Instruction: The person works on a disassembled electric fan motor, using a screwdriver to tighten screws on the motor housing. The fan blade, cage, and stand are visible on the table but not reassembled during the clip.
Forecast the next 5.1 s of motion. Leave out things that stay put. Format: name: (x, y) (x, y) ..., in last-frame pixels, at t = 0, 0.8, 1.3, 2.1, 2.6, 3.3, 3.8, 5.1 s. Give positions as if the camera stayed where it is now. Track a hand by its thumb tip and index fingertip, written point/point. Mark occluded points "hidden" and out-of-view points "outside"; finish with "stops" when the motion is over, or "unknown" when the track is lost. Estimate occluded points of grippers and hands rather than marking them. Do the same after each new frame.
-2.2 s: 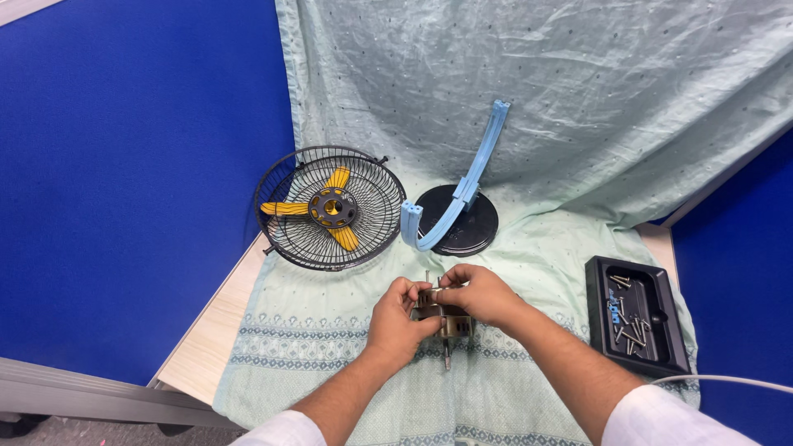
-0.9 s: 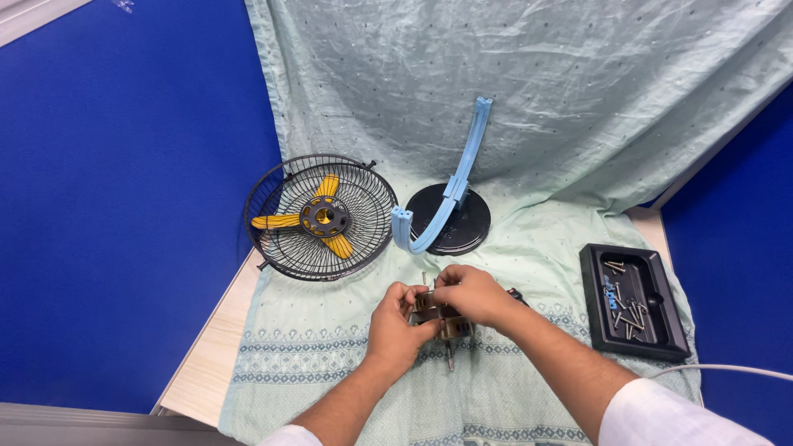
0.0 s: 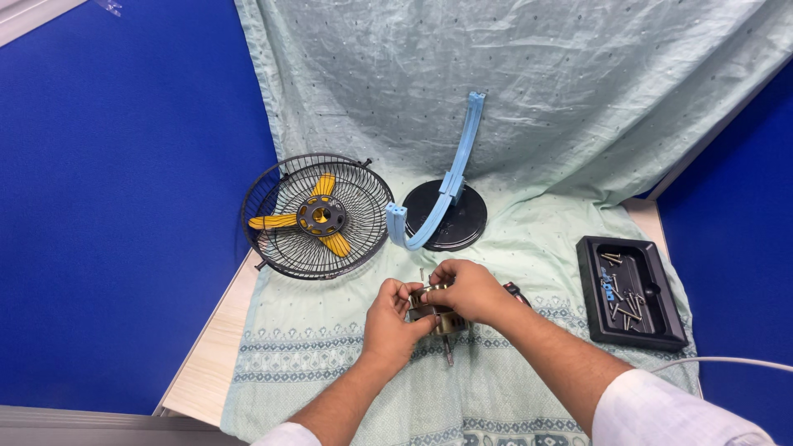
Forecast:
brass-coloured fan motor: (441, 316) (439, 306) (437, 300) (496, 298) (483, 307) (493, 312) (500, 312) (469, 313)
black wire fan cage with yellow trim: (320, 216) (320, 216) (320, 216) (320, 202) (329, 181) (328, 207) stops
left hand: (436, 322)/(411, 297) (437, 320)/(411, 293) (418, 343)/(391, 283) (313, 259)/(317, 256) (298, 222)/(305, 219) (408, 251)/(397, 210) (430, 255)/(438, 245) (419, 250)/(398, 226)
right hand: (425, 300)/(436, 287) (468, 331)/(458, 271) (448, 332)/(447, 269) (516, 306)/(500, 288) (499, 310)/(486, 293) (521, 311)/(493, 304) (526, 312)/(498, 304) (467, 344)/(491, 292)

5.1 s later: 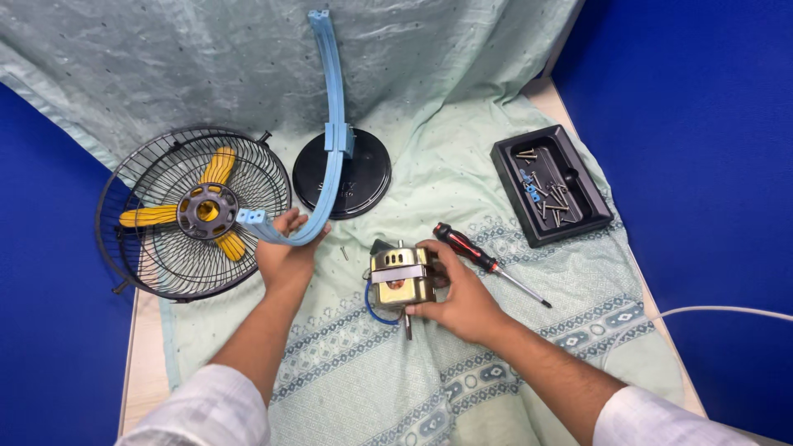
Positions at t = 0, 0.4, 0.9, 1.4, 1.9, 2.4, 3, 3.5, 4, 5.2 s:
brass-coloured fan motor: (401, 278) (412, 278) (410, 278) (408, 279) (407, 277) (408, 278) (328, 277) (271, 304) (260, 308) (261, 311)
black plastic parts tray: (550, 185) (550, 185) (550, 185) (550, 185) (550, 185) (550, 185) (550, 185) (550, 185) (550, 185) (506, 206)
small blue plastic clip: hidden hidden hidden (560, 190) (518, 201) stops
left hand: (330, 226)/(297, 207) (376, 318)/(362, 250) (406, 320)/(383, 246) (405, 320)/(384, 250) (404, 321)/(383, 250) (413, 324)/(384, 246) (336, 308)/(298, 258) (286, 335)/(237, 293) (277, 339)/(231, 298) (274, 343)/(233, 299)
right hand: (408, 312)/(417, 246) (461, 293)/(442, 248) (559, 200)/(560, 189) (579, 205)/(569, 198) (598, 204)/(585, 200) (585, 209)/(574, 202) (554, 285)/(554, 273) (519, 318)/(522, 305) (518, 258)/(528, 280) (528, 240)/(518, 260)

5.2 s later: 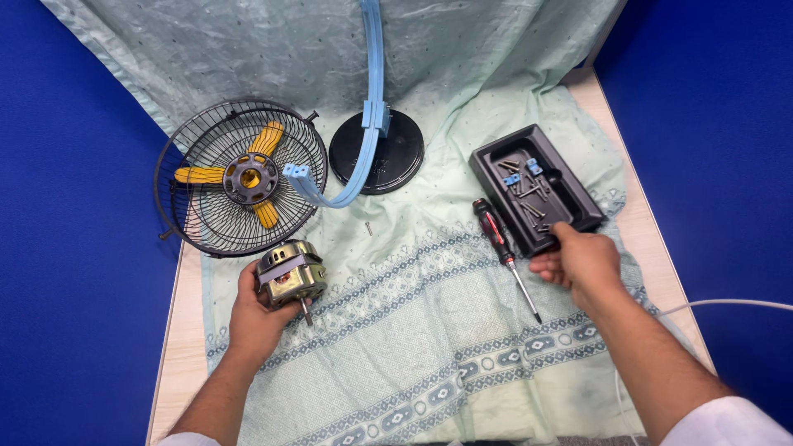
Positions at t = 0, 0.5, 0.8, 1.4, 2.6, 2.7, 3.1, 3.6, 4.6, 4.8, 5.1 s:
black wire fan cage with yellow trim: (248, 178) (248, 178) (248, 178) (248, 178) (255, 156) (254, 144) (306, 137) (274, 161) (264, 169) stops
blue fan stand with round black base: (374, 131) (374, 131) (374, 131) (374, 131) (473, 147) (476, 140) (506, 124) (470, 128) (460, 129) (461, 121) (466, 121)
black plastic parts tray: (538, 190) (605, 172) (599, 183) stops
left hand: (300, 305)/(266, 261) (304, 304)/(270, 261) (301, 305)/(265, 261) (226, 288)/(226, 276) (209, 217)/(214, 213) (209, 206)/(210, 200) (242, 182)/(253, 189) (222, 216)/(232, 219) (220, 276)/(208, 253) (249, 309)/(228, 282) (238, 336)/(218, 304)
right hand: (558, 226)/(545, 246) (615, 209)/(599, 232) (557, 207)/(560, 231) (348, 211)/(335, 173) (453, 177)/(457, 158) (458, 171)/(462, 153) (493, 147)/(495, 133) (438, 180)/(435, 163) (431, 195)/(422, 178) (443, 193)/(436, 175) (476, 234)/(481, 215)

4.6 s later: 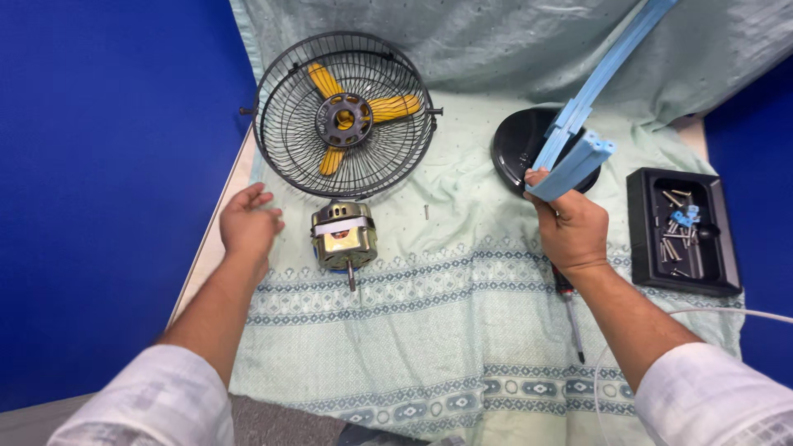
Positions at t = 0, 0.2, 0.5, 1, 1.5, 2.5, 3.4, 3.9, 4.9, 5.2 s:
brass-coloured fan motor: (343, 235) (343, 235) (343, 235) (344, 230) (358, 225) (376, 235) (442, 228) stops
red and black screwdriver: (566, 290) (566, 290) (566, 290) (566, 279) (557, 273) (567, 292) stops
left hand: (273, 214)/(264, 186) (297, 256)/(282, 223) (280, 279)/(266, 242) (339, 277)/(304, 205) (369, 257)/(331, 210) (380, 273)/(349, 211) (450, 268)/(424, 187) (450, 234)/(443, 201) (454, 228)/(445, 215) (440, 233)/(443, 212)
right hand: (529, 194)/(528, 174) (538, 195)/(538, 175) (556, 246)/(567, 227) (541, 250)/(563, 222) (534, 271)/(531, 241) (638, 239)/(641, 244) (711, 244)/(714, 232) (692, 247)/(699, 242) (672, 224)/(680, 219) (673, 216)/(689, 215)

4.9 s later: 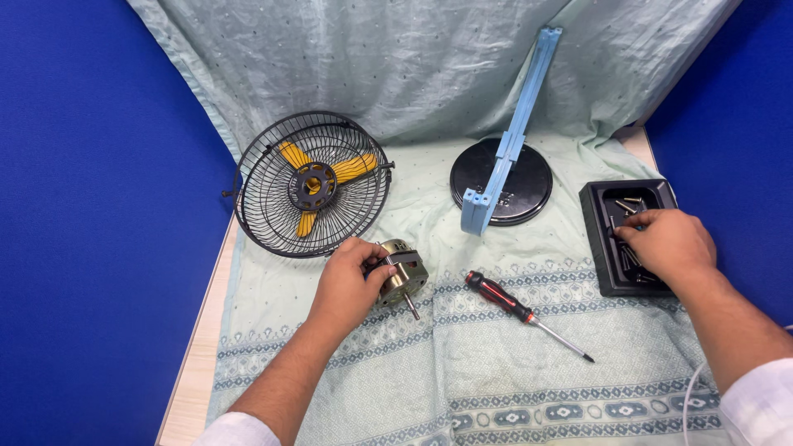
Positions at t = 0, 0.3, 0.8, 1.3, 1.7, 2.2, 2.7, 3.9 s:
long metal screw: hidden hidden hidden (416, 291) (410, 294) (408, 281) (393, 273) (388, 266)
left hand: (393, 271)/(385, 259) (382, 277)/(383, 257) (401, 287)/(395, 267) (417, 293)/(424, 311) (405, 297)/(416, 306) (380, 275)/(374, 253) (379, 269)/(377, 256) (388, 287)/(373, 270)
right hand: (620, 233)/(629, 226) (617, 225)/(635, 221) (477, 306)/(479, 305) (420, 286)/(412, 285) (412, 298)/(403, 293) (417, 286)/(413, 280) (403, 285)/(398, 279) (397, 274)/(401, 263)

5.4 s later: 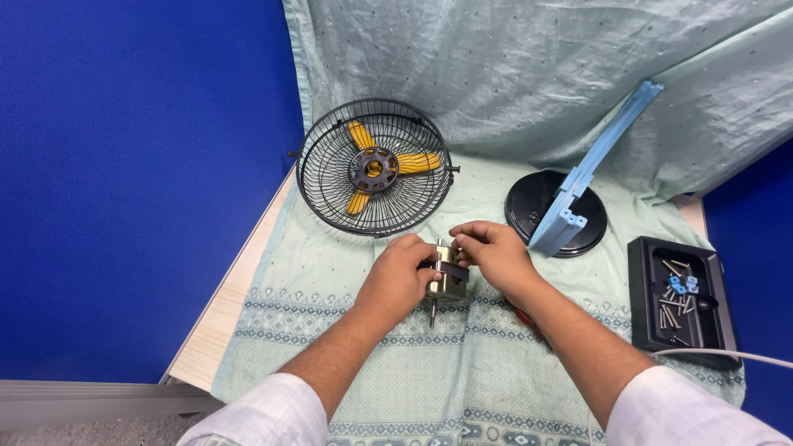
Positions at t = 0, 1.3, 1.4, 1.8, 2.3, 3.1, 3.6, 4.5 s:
right hand: (458, 241)/(452, 238) (451, 255)/(445, 234) (451, 257)/(446, 233) (441, 256)/(444, 238) (445, 256)/(445, 248) (443, 262)/(450, 256) stops

